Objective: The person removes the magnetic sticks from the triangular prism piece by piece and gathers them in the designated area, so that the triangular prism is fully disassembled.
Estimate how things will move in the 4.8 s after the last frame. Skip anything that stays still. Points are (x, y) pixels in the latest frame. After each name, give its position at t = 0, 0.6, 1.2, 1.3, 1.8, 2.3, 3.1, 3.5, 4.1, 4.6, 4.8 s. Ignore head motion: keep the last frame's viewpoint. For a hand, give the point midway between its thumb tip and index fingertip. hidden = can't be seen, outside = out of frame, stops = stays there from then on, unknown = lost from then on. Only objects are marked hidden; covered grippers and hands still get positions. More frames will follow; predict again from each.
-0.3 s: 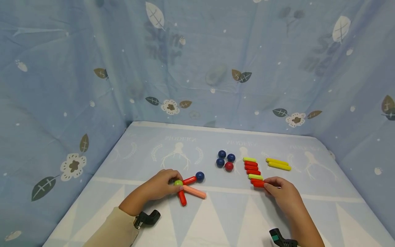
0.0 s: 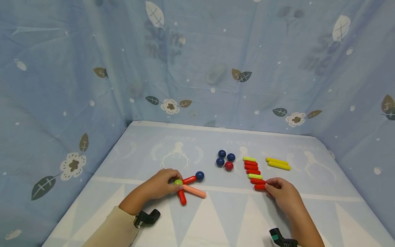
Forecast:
right hand: (264, 184) (263, 185) (263, 183) (264, 182) (230, 181) (201, 191) (198, 188) (195, 186) (195, 188) stops

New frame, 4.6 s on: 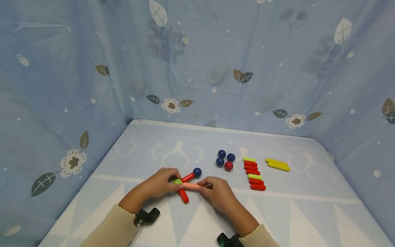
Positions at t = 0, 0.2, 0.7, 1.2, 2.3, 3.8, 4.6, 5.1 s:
long pink magnetic stick: (194, 186) (194, 186) (195, 187) (201, 185) (260, 164) (281, 170) stops
right hand: (195, 189) (195, 189) (196, 188) (203, 185) (263, 165) (290, 172) stops

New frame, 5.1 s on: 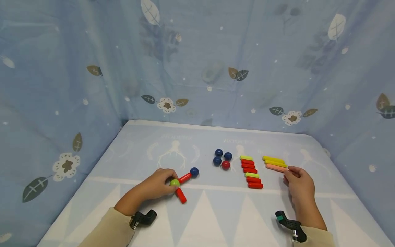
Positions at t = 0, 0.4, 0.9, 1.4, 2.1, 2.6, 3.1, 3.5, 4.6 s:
short red magnetic stick: (181, 196) (181, 196) (183, 195) (183, 196) (184, 195) (186, 186) (186, 187) (187, 188) (203, 172)
right hand: (287, 169) (267, 164) (224, 174) (188, 191) (182, 198) (184, 188) (184, 189) (185, 189) (203, 173)

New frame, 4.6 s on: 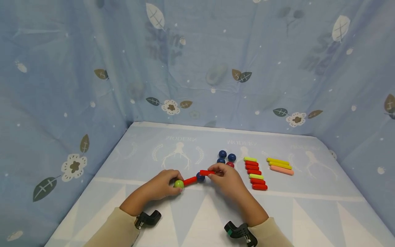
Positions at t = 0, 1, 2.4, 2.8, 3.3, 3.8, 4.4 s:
short red magnetic stick: (207, 173) (254, 151) (250, 155) stops
right hand: (207, 174) (255, 151) (252, 155) (252, 150) (226, 153) (205, 169) (195, 186)

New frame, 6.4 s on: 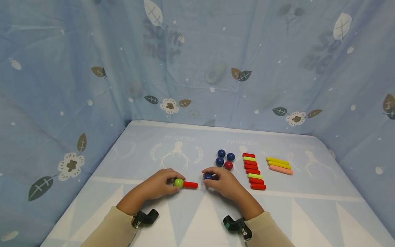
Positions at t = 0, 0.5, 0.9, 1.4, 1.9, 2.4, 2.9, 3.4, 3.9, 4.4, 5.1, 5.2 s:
dark blue magnetic ball: (208, 178) (212, 175) (216, 172) stops
red magnetic ball: (228, 166) (228, 166) (228, 166) (228, 166) (228, 166) (228, 166) (228, 166) (241, 164) (241, 164) (241, 163) (231, 165) (229, 165)
right hand: (201, 178) (207, 176) (211, 171) (213, 171) (215, 170) (217, 170) (218, 169) (244, 161) (240, 164) (241, 163) (230, 165) (229, 165)

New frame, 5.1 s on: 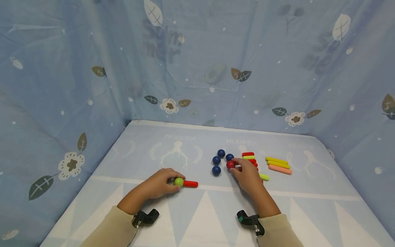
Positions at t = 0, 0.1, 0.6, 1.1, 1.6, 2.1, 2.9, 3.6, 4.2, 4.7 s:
short red magnetic stick: (191, 184) (190, 184) (191, 184) (191, 184) (190, 184) (191, 185) (191, 186) (192, 186) (196, 188) (215, 185)
right hand: (229, 164) (228, 165) (228, 167) (226, 164) (195, 180) (191, 188) (189, 187) (189, 187) (194, 188) (213, 187)

